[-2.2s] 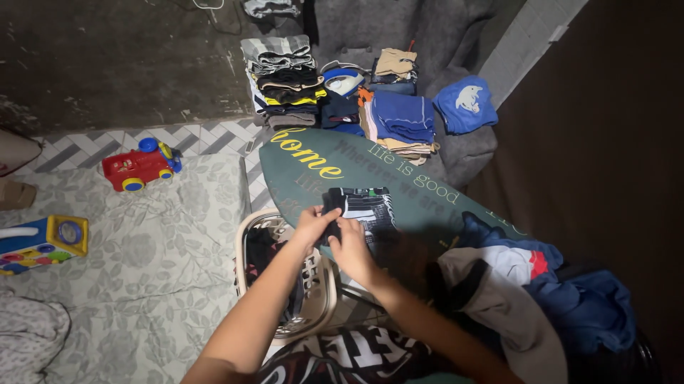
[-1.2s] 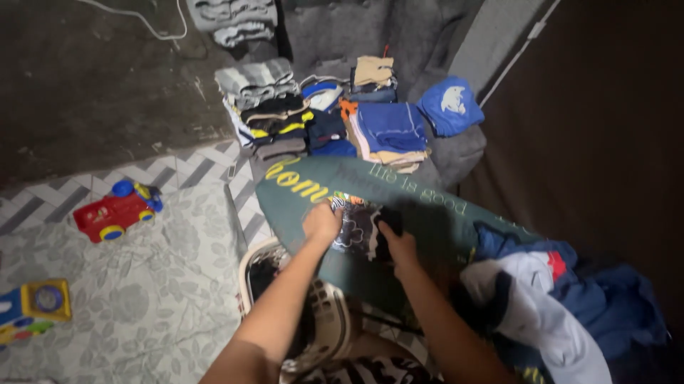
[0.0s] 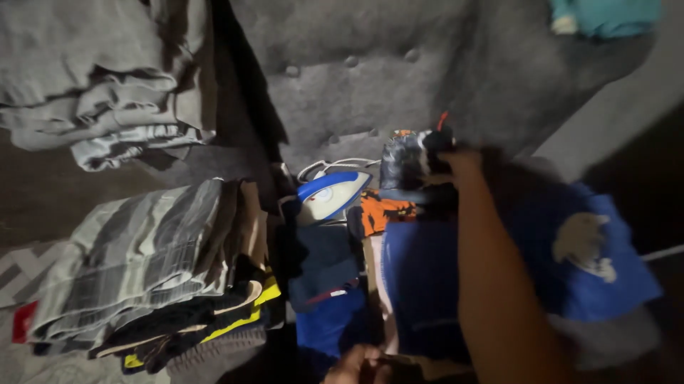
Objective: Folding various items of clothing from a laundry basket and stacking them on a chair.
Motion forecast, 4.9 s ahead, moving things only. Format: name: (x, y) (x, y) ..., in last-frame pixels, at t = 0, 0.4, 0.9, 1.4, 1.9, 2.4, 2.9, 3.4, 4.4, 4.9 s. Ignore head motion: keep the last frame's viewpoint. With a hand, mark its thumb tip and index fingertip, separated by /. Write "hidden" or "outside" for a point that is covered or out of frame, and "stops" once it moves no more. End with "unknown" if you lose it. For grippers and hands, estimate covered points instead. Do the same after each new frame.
black and white patterned shorts: (415, 160) (410, 160) (406, 191) stops
left hand: (381, 362)/(373, 350) (365, 350)/(348, 330) (408, 322)/(413, 250) outside unknown
right hand: (440, 152)/(445, 145) (434, 163)/(449, 154) (403, 259)/(413, 219) unknown

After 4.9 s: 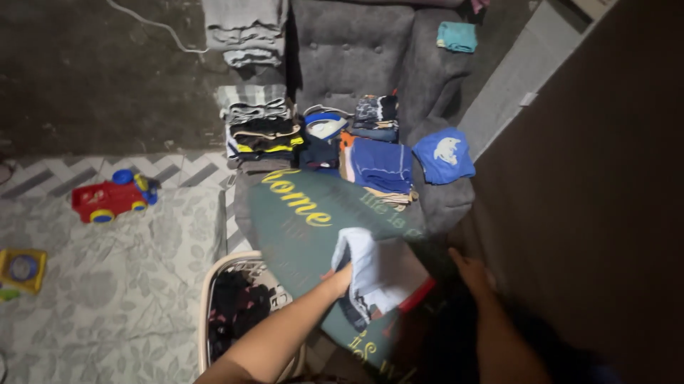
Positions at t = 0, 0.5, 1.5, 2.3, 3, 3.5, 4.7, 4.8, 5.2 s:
navy shorts with red trim: (379, 275) (385, 280) (358, 254) (344, 214) (285, 226) (326, 223) (363, 198) (372, 187) (376, 191)
green ironing board with lettering: (411, 299) (416, 308) (395, 322) stops
left hand: (372, 257)/(386, 262) (372, 255)/(383, 257) (348, 194)/(362, 197) (327, 197)/(338, 204) (331, 217)/(343, 217) (291, 204)/(305, 204) (322, 152)/(323, 144) (327, 148)/(323, 138) (332, 118)/(320, 111)
right hand: (450, 251)/(459, 263) (467, 265)/(479, 273) (383, 208)/(384, 188) (354, 179)/(340, 162) (316, 207)/(287, 209) (375, 191)/(376, 181) (427, 174)/(435, 169) (433, 175)/(447, 166) (474, 162)/(477, 156)

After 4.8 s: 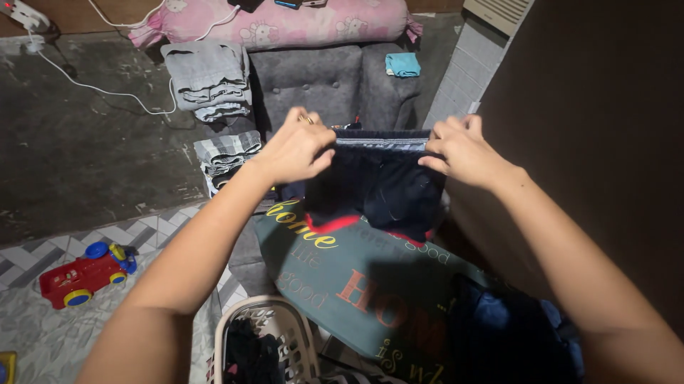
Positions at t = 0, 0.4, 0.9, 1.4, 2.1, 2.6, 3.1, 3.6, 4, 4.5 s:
navy shorts with red trim: (375, 183) (379, 187) (369, 209) (408, 201) (364, 250) (342, 250) (346, 244) (344, 255) (345, 278) (341, 267)
left hand: (331, 155)/(326, 148) (330, 131)/(318, 127) (385, 154)/(383, 152) (393, 146)/(404, 135) (321, 234)/(295, 232) (293, 224)/(277, 225) (316, 232)/(308, 220) (297, 268)/(305, 256) (292, 308)/(292, 293) (298, 275)/(266, 246)
right hand: (423, 166)/(433, 157) (455, 149)/(455, 144) (396, 146)/(385, 138) (437, 169)/(440, 152) (401, 245)/(417, 237) (385, 244)/(396, 235) (386, 228)/(395, 226) (400, 289)/(395, 277) (412, 304)/(411, 288) (397, 271)/(418, 264)

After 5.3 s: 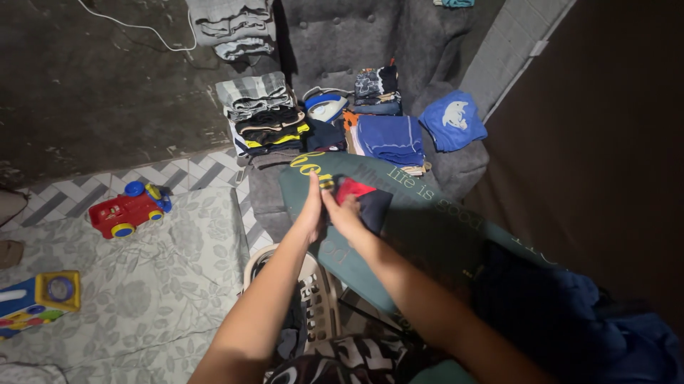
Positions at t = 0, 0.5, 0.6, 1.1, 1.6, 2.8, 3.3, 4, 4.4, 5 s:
navy shorts with red trim: (361, 205) (364, 207) (363, 209) (375, 159) (412, 49) (377, 62) (388, 56) stops
black shorts with blue lining: (572, 315) (572, 315) (572, 315) (572, 315) (572, 315) (572, 315) (572, 315) (553, 299) (486, 243) (404, 215)
left hand: (311, 174)/(332, 185) (319, 180)/(319, 195) (331, 185)/(324, 197) (353, 154)/(349, 151) (370, 123)/(368, 120) (385, 95)/(381, 76) (400, 128)/(395, 91) (434, 279)/(440, 262) (444, 271)/(456, 252) (434, 210)/(421, 198)
right hand: (324, 194)/(342, 194) (387, 212)/(383, 213) (388, 209)/(387, 215) (406, 163)/(410, 166) (415, 53)/(420, 56) (390, 76)/(398, 66) (388, 118)/(392, 108) (495, 298)/(531, 268) (531, 197)/(526, 189) (429, 177)/(425, 172)

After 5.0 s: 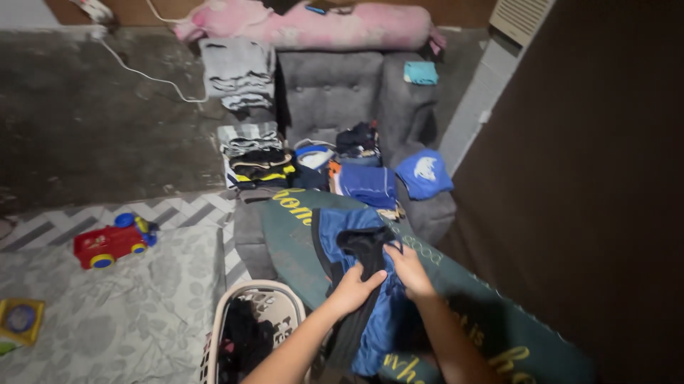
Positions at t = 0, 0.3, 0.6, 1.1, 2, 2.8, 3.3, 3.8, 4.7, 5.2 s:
black shorts with blue lining: (363, 277) (361, 280) (367, 265) (357, 286) (382, 226) (380, 232) (384, 229) (381, 187) (413, 262) (422, 167)
left hand: (384, 274)/(377, 262) (397, 277)/(386, 247) (322, 224)/(311, 211) (404, 237)/(410, 227) (348, 171)/(355, 166) (404, 219)/(413, 220) (410, 184)/(422, 179) (242, 99)/(229, 98) (343, 148)/(342, 144) (343, 129)/(338, 119)
right hand: (385, 244)/(383, 239) (376, 248)/(385, 235) (420, 217)/(403, 221) (389, 323)/(391, 329) (437, 247)/(444, 222) (415, 180)/(400, 186) (422, 158)/(404, 163) (521, 126)/(496, 129) (513, 210)/(519, 206) (517, 150)/(501, 140)

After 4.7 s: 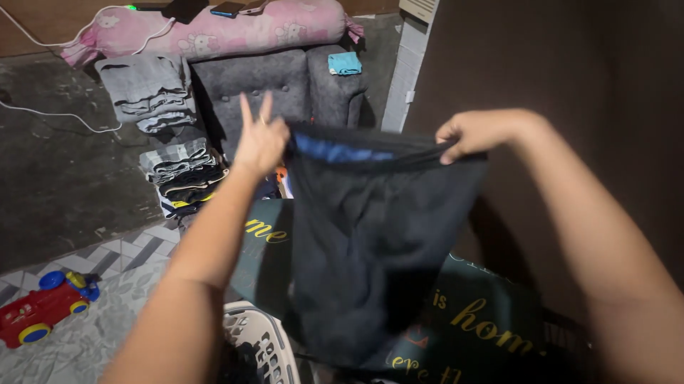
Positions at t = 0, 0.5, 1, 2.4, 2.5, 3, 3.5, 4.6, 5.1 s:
black shorts with blue lining: (374, 235) (363, 143) (374, 163) (354, 145) (349, 156) (367, 205) (362, 210) (417, 218) (384, 235)
left hand: (280, 138)/(278, 134) (274, 118)/(267, 108) (318, 112)/(308, 103) (235, 21)/(229, 2) (247, 35)/(241, 18) (313, 191)/(308, 181) (376, 169)/(373, 153) (343, 187)/(342, 185) (369, 181)/(375, 156)
right hand: (446, 164)/(451, 159) (439, 109)/(425, 103) (397, 163)/(415, 139) (486, 85)/(474, 80) (468, 57)/(458, 72) (402, 93)/(387, 102) (382, 118)/(369, 125) (521, 132)/(509, 139) (406, 166)/(395, 169)

